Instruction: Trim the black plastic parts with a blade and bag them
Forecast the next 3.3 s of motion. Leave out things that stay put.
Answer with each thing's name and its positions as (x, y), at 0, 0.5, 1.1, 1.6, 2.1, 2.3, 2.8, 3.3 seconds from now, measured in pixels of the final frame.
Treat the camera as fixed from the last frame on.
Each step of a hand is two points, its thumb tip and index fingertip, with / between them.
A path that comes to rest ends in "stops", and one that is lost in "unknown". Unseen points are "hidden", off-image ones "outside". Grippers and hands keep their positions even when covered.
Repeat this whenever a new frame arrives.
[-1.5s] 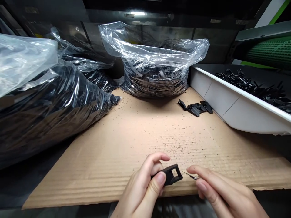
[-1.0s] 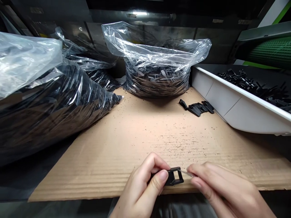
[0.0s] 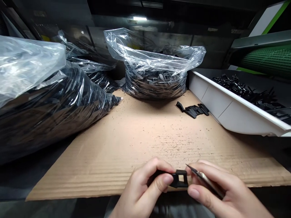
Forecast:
small metal trimming knife: (200, 175) (193, 165) (184, 168) (183, 167) (185, 170) (184, 169) (191, 165) hidden
tapered black plastic part with square hole: (176, 179) (171, 160) (174, 161) (174, 162) (173, 163) (173, 163) (174, 170) (170, 174)
left hand: (170, 173)/(174, 173) (172, 163)/(178, 159) (170, 166)/(180, 162) (170, 168)/(182, 160) (169, 170)/(179, 161) (169, 168)/(179, 161) (172, 168)/(179, 175) (170, 164)/(173, 183)
right hand: (192, 182)/(191, 181) (197, 181)/(186, 159) (190, 178)/(182, 165) (191, 178)/(181, 167) (194, 179)/(185, 167) (191, 179)/(182, 166) (197, 174)/(188, 166) unknown

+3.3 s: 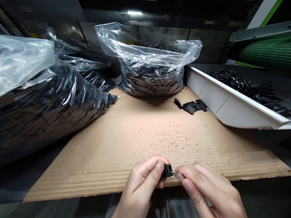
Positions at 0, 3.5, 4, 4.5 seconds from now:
tapered black plastic part with square hole: (167, 171) hidden hidden (185, 135)

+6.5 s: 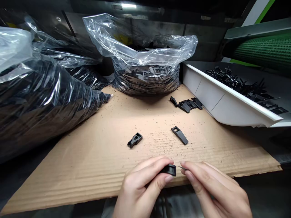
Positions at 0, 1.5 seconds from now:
small metal trimming knife: (183, 168) (175, 175)
left hand: (167, 177)/(174, 165) (171, 178)/(169, 163)
right hand: (190, 179)/(182, 171) (184, 186)/(177, 176)

